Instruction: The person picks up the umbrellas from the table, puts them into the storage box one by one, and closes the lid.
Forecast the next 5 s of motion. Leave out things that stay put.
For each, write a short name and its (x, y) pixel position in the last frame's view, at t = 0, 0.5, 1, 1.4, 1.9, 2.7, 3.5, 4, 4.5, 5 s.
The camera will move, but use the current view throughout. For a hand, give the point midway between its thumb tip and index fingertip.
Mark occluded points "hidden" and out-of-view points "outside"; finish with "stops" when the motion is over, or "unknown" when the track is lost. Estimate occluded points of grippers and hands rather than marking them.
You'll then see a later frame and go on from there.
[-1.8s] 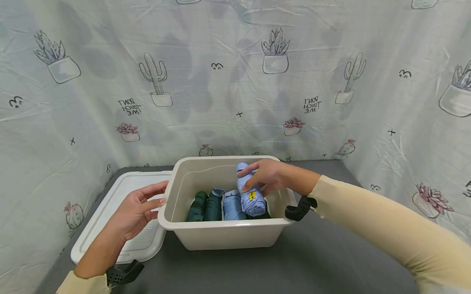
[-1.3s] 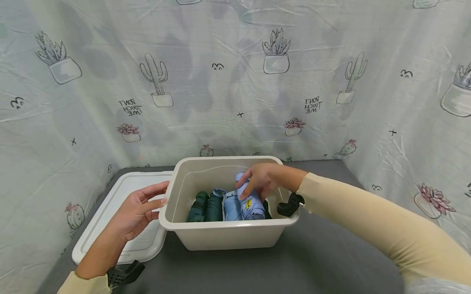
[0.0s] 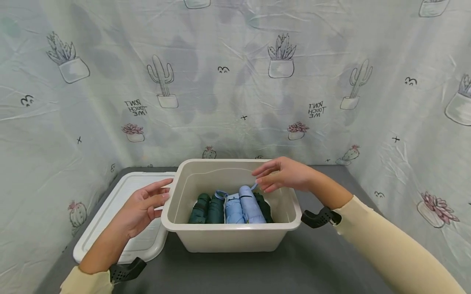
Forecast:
white box lid with gray handle: (133, 211) (133, 211) (133, 211) (133, 211) (133, 211) (133, 212) (133, 214) (132, 209) (130, 196) (131, 183)
left hand: (167, 188) (160, 186) (149, 189) (141, 195) (136, 201) (139, 206) (139, 209) (137, 204) (135, 190) (134, 176)
right hand: (254, 180) (263, 184) (274, 197) (279, 214) (282, 231) (287, 234) (287, 233) (287, 233) (288, 232) (291, 232)

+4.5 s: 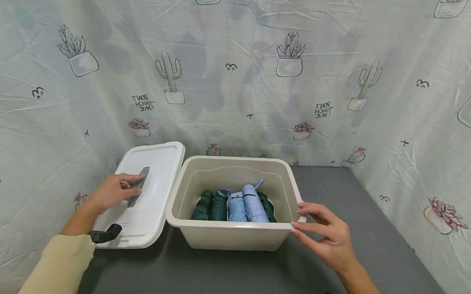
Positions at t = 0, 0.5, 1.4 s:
white box lid with gray handle: (136, 190) (137, 177) (154, 162)
left hand: (140, 185) (139, 171) (154, 156)

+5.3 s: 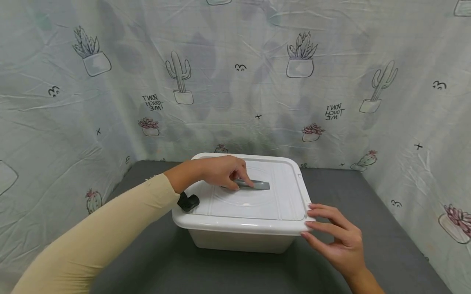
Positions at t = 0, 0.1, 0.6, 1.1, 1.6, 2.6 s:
left hand: (243, 189) (242, 188) (210, 169) (199, 174) stops

